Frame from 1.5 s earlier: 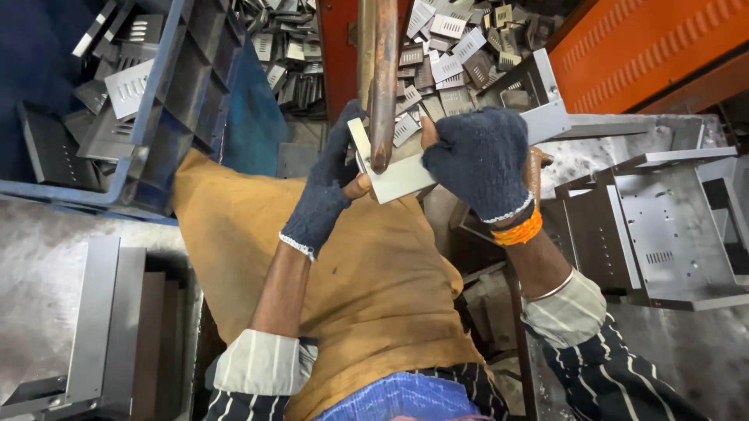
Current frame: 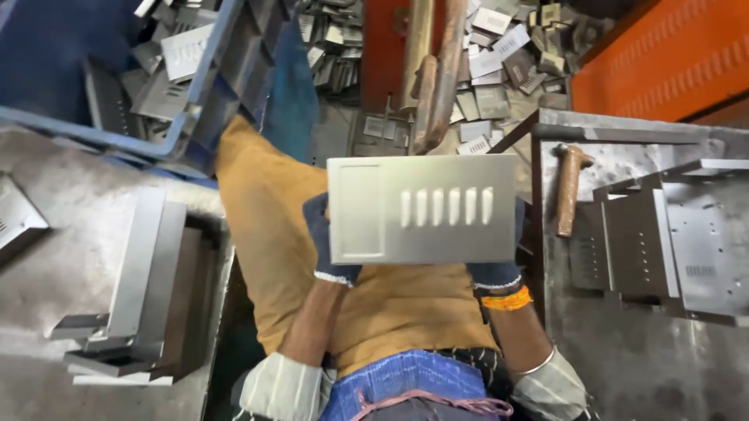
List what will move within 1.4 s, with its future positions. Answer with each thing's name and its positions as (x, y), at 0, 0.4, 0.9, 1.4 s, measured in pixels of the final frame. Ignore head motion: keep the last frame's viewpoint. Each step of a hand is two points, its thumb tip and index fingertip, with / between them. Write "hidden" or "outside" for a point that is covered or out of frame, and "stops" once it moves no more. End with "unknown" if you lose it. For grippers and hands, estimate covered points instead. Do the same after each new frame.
bent gray sheet-metal chassis with louvered panel: (421, 210) (335, 152) (327, 99) (334, 105)
left hand: (345, 194)/(350, 213) (385, 124)/(354, 145) (388, 86)/(366, 96) (390, 100)/(365, 109)
right hand: (490, 194)/(477, 191) (433, 186)/(443, 134) (409, 153)/(437, 96) (412, 164)/(440, 107)

